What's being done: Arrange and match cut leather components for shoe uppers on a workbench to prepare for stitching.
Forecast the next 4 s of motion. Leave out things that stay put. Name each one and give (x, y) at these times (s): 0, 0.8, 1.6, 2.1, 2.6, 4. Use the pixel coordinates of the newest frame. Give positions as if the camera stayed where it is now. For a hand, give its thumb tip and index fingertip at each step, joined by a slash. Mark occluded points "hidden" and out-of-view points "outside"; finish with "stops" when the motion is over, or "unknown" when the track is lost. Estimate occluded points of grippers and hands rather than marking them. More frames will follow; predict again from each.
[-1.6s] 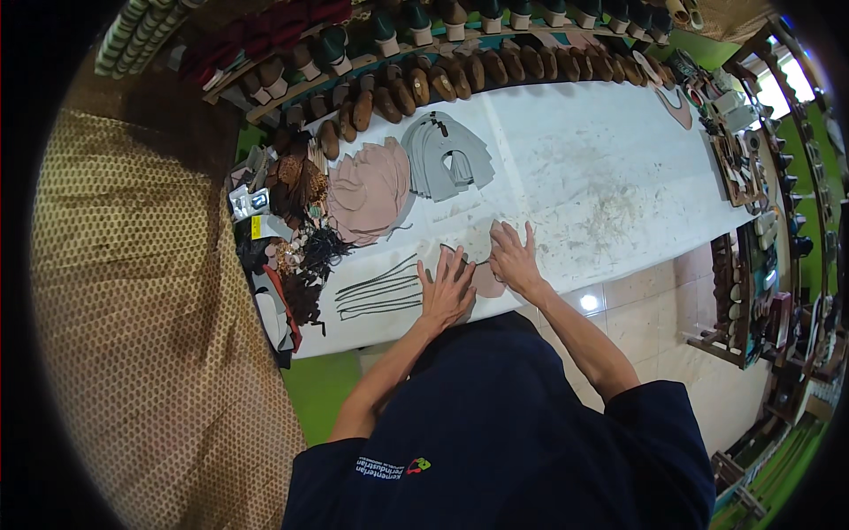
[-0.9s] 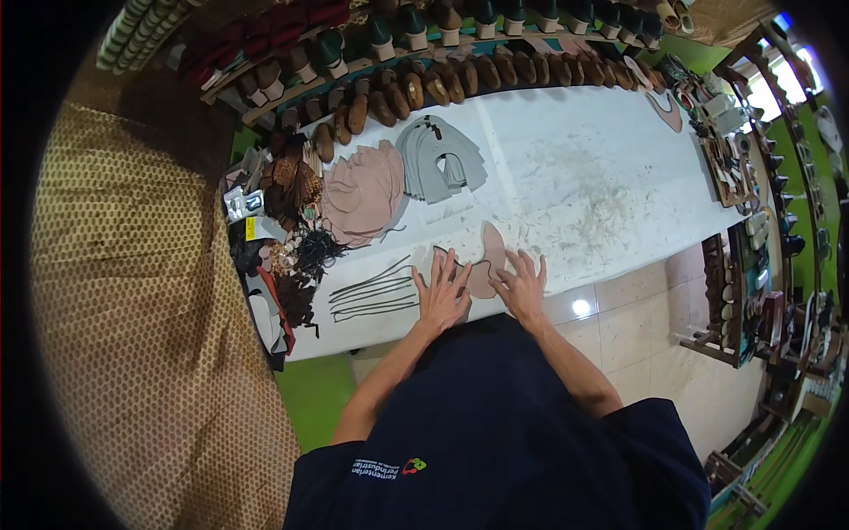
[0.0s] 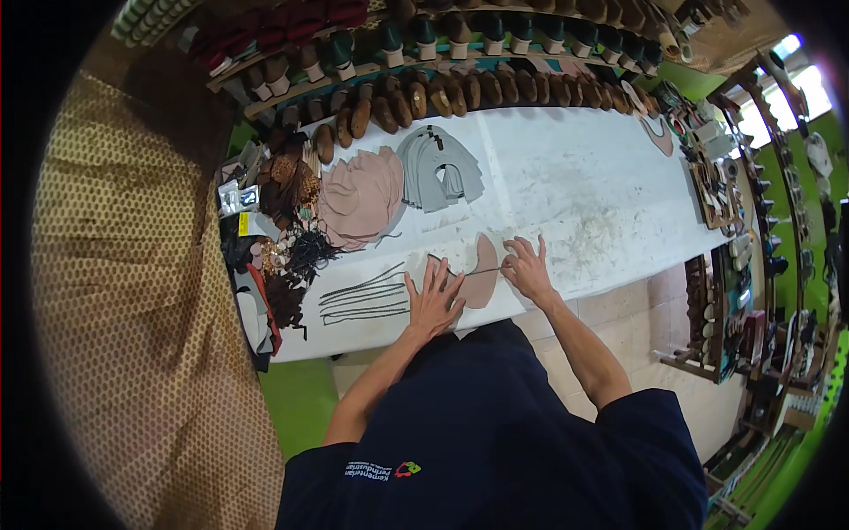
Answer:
right hand: (503, 270)/(506, 268) (502, 263)/(500, 256) (497, 253)/(497, 250) (493, 249)/(493, 246) (486, 245)/(487, 241) (477, 243)/(478, 240)

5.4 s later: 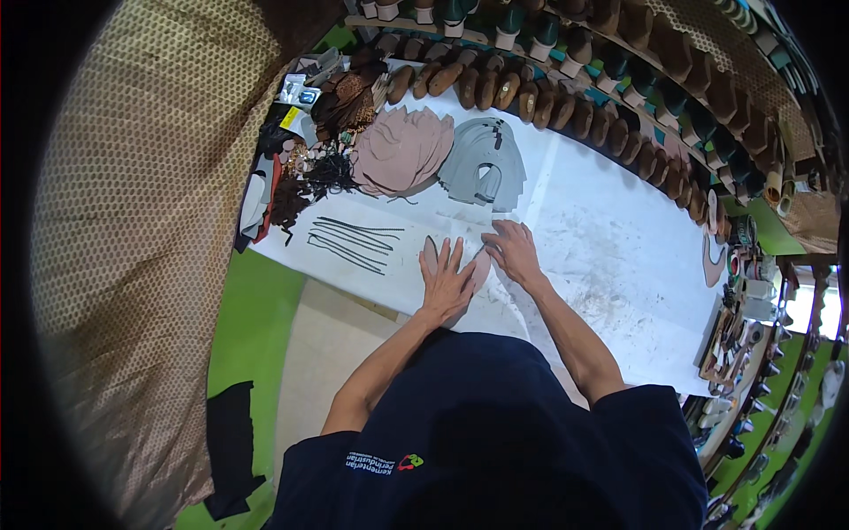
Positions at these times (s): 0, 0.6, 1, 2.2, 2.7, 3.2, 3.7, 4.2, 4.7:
left hand: (472, 282)/(475, 263) (475, 280)/(478, 259) (474, 281)/(478, 258) (473, 282)/(478, 258) (474, 282)/(480, 259) (474, 282)/(481, 260) (474, 284)/(478, 258) (475, 283)/(479, 254) (445, 279)/(439, 249)

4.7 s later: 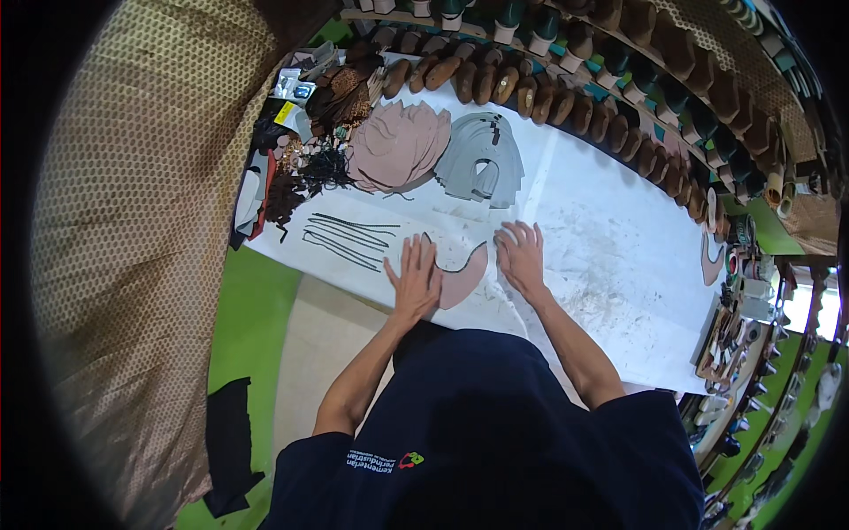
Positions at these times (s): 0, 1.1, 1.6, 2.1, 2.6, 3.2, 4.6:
thin black cord strip: (455, 272) (440, 268) (438, 256) (439, 259) (439, 258) (439, 253) (447, 270)
left hand: (443, 275)/(437, 246) (423, 258)/(423, 253) (426, 255)/(428, 250) (423, 256)/(430, 254) (425, 255)/(431, 253) (424, 250)/(431, 247) (424, 262)/(437, 249)
right hand: (496, 248)/(499, 233) (449, 261)/(456, 260) (437, 259)/(444, 261) (437, 263)/(442, 265) (439, 261)/(444, 263) (441, 254)/(444, 257) (471, 303)/(475, 283)

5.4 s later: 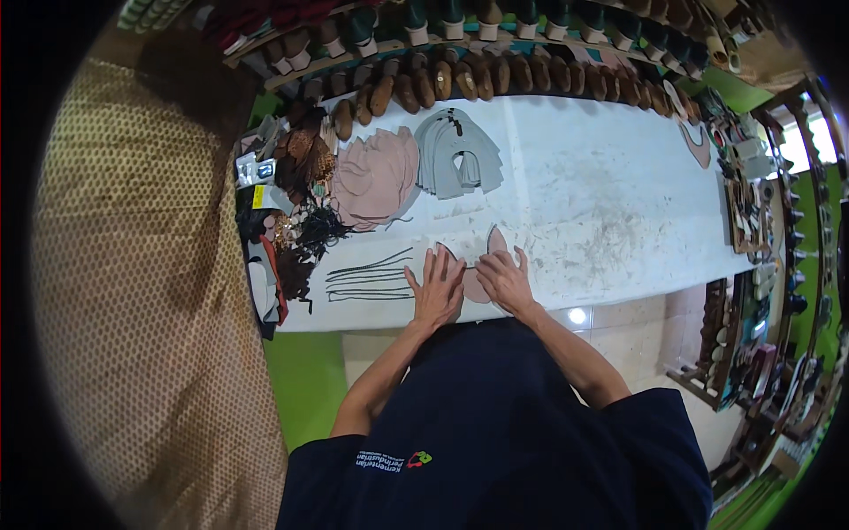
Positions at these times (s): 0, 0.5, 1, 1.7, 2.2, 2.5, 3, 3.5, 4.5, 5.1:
pink U-shaped leather shoe upper: (475, 286) (475, 286) (481, 281) (519, 290) (595, 323) (651, 313) (712, 274) (720, 230) (701, 168) (694, 167)
thin black cord strip: (471, 268) (471, 268) (473, 265) (509, 269) (586, 303) (645, 295) (707, 258) (714, 215) (696, 158) (690, 157)
left hand: (462, 286)/(463, 261) (457, 281)/(439, 258) (453, 270)/(445, 273) (485, 280)/(478, 282) (559, 311)/(547, 309) (620, 297)/(608, 294) (687, 256)/(676, 255) (696, 213)/(687, 212) (679, 158)/(674, 159) (671, 158)/(668, 160)
right hand: (482, 277)/(478, 261) (505, 256)/(510, 242) (501, 253)/(506, 252) (541, 256)/(544, 254) (618, 291)/(618, 286) (670, 290)/(667, 286) (722, 259)/(722, 257) (729, 217)/(729, 215) (708, 160)/(708, 160) (701, 158)/(702, 157)

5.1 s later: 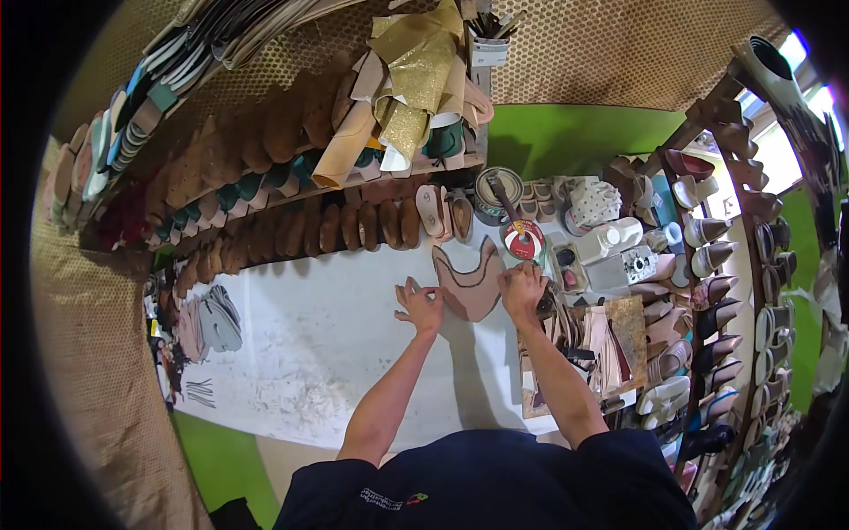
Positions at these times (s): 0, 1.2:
left hand: (442, 291)/(441, 292) (419, 343)/(388, 327)
right hand: (500, 279)/(505, 276) (466, 328)/(470, 318)

